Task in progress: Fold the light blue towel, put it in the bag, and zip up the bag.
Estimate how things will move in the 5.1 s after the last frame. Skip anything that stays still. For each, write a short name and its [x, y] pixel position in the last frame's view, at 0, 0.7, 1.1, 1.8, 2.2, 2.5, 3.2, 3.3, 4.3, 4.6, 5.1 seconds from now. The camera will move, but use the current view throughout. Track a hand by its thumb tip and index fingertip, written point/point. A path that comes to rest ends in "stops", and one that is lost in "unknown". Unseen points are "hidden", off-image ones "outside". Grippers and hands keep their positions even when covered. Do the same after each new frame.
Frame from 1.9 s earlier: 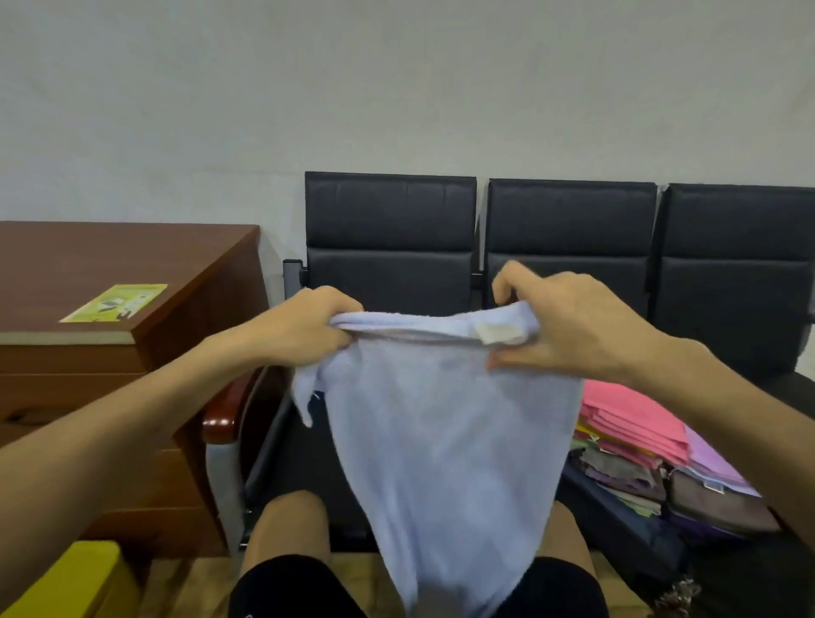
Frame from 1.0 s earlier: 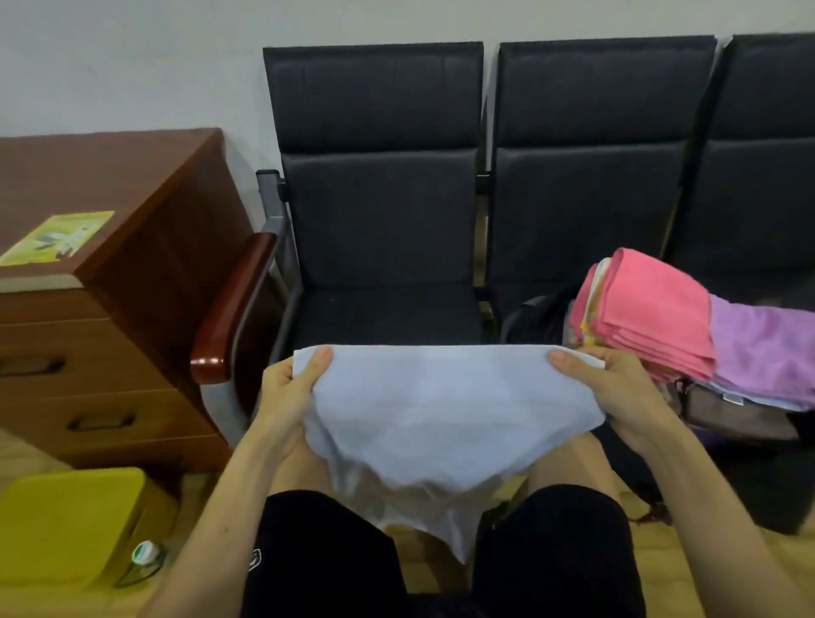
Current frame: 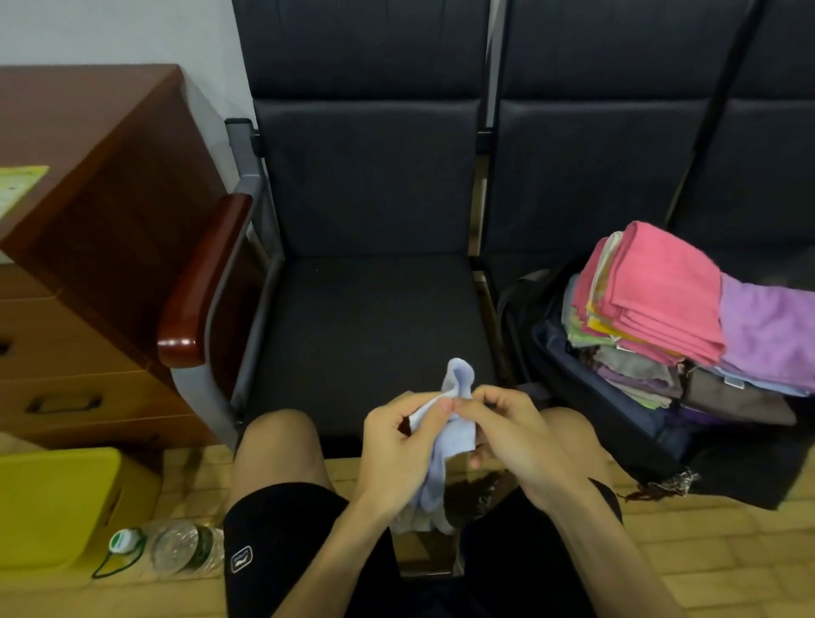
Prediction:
light blue towel: [443, 440] [424, 453] [415, 437] [428, 420] [445, 387] [423, 387] [479, 396] [474, 396] [439, 409] [443, 389] [441, 395]
left hand: [442, 403]/[454, 410] [425, 404]/[436, 392] [419, 371]/[436, 370] [373, 315]/[393, 315] [440, 281]/[450, 277] [392, 247]/[400, 242] [421, 397]/[452, 413] [426, 424]/[452, 415] [408, 314]/[417, 315] [387, 304]/[385, 297] [376, 341]/[388, 299]
right hand: [451, 401]/[458, 427] [437, 391]/[425, 407] [446, 421]/[434, 382] [476, 308]/[468, 328] [436, 424]/[419, 383] [462, 417]/[438, 419] [555, 235]/[506, 238] [554, 244]/[505, 248] [502, 324]/[482, 321] [503, 298]/[494, 294] [481, 318]/[481, 286]

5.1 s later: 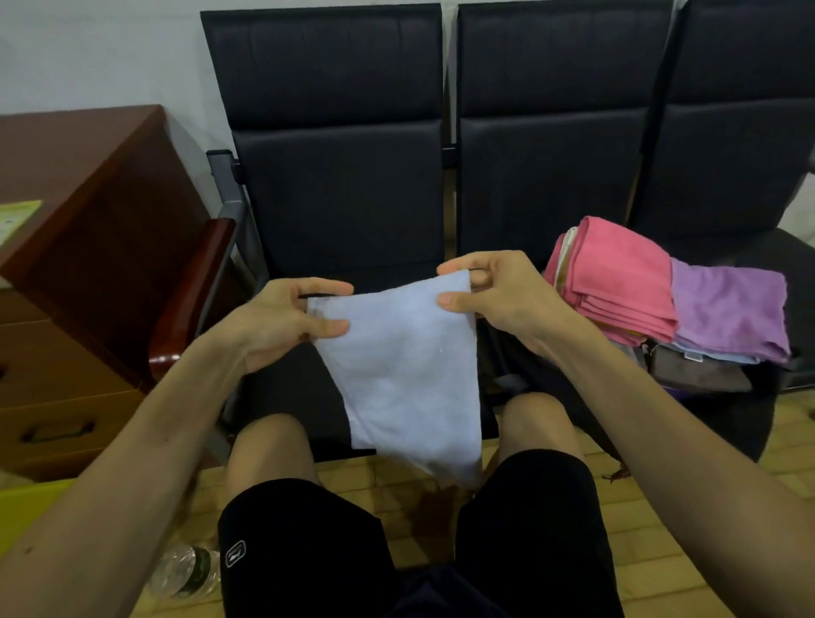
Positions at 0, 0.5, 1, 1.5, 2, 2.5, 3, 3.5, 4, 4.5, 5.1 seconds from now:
light blue towel: [410, 373] [394, 363] [397, 362] [394, 344] [385, 381] [419, 392] [400, 409] [433, 361] [567, 362] [740, 354] [735, 274]
left hand: [349, 329]/[358, 292] [343, 297]/[345, 292] [349, 283]/[339, 284] [378, 228]/[387, 243] [324, 270]/[341, 289] [373, 343]/[415, 341] [369, 326]/[368, 326] [382, 287]/[374, 245] [500, 292]/[495, 284] [646, 284]/[656, 303] [690, 271]/[678, 259]
right hand: [439, 300]/[438, 273] [446, 286]/[450, 260] [460, 279]/[466, 275] [457, 339]/[433, 329] [418, 333]/[372, 332] [503, 277]/[480, 269] [448, 337]/[464, 309] [466, 328]/[476, 284] [600, 311]/[602, 317] [736, 335]/[723, 328] [744, 276]/[744, 273]

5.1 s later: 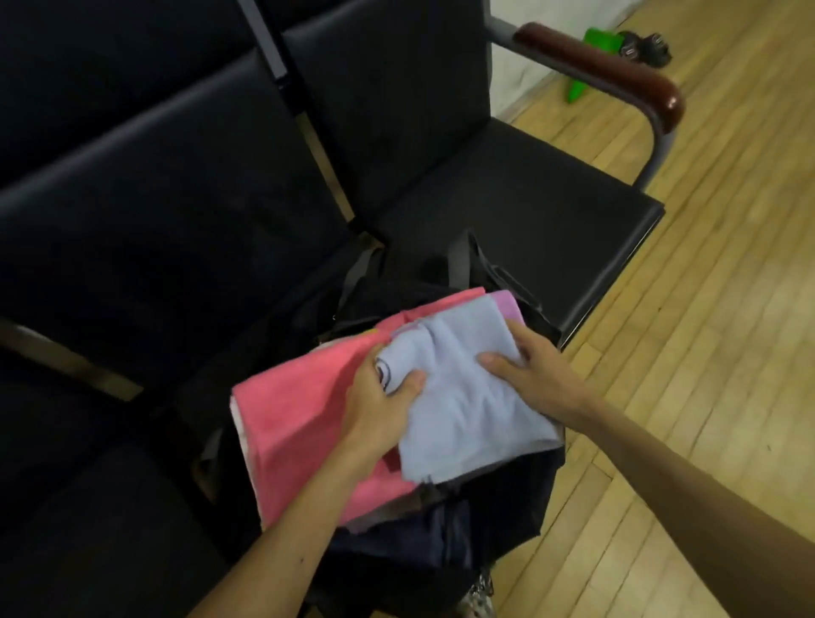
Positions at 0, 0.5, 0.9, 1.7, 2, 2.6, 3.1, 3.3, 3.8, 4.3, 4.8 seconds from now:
light blue towel: [465, 392] [457, 354] [444, 366] [443, 366] [429, 360] [429, 360] [429, 360] [429, 360] [429, 360] [429, 360] hidden
black duffel bag: [414, 497] [414, 497] [406, 448] [407, 440] [405, 436] [425, 429] [429, 415] [435, 409] [441, 399] [436, 405] [437, 407]
left hand: [418, 370]/[401, 343] [420, 315]/[396, 313] [396, 303]/[397, 305] [472, 238]/[468, 251] [456, 242]/[461, 246] [524, 440]/[504, 397] [519, 483]/[502, 500] [516, 467]/[486, 499] [454, 441]/[441, 440] [485, 574]/[501, 544] [355, 417]/[371, 413]
right hand: [477, 351]/[477, 325] [470, 340]/[501, 304] [443, 330]/[488, 289] [435, 314]/[456, 297] [557, 350]/[538, 336] [602, 305]/[568, 300] [538, 495]/[565, 453] [482, 585]/[530, 534] [509, 540]/[501, 567] [485, 571]/[474, 583] [596, 570]/[569, 601]

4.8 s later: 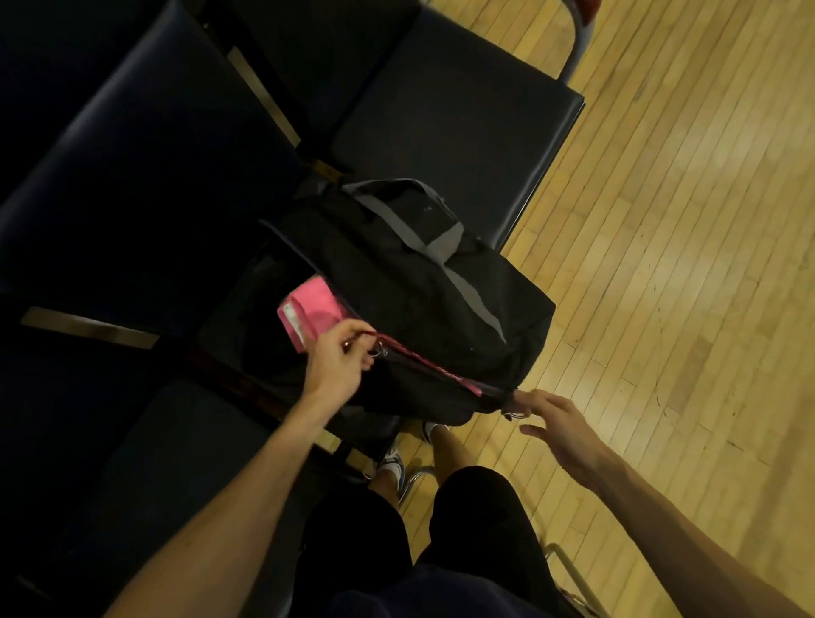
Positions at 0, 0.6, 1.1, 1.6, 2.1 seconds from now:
black duffel bag: [407, 306] [395, 293] [372, 283] [354, 272] [335, 275]
left hand: [368, 337]/[380, 334] [352, 287]/[364, 297] [298, 238]/[310, 246] [201, 181]/[222, 185] [182, 163]/[180, 130]
right hand: [514, 388]/[502, 405] [428, 370]/[440, 361] [343, 304]/[359, 304] [285, 263]/[284, 267] [257, 223]/[287, 223]

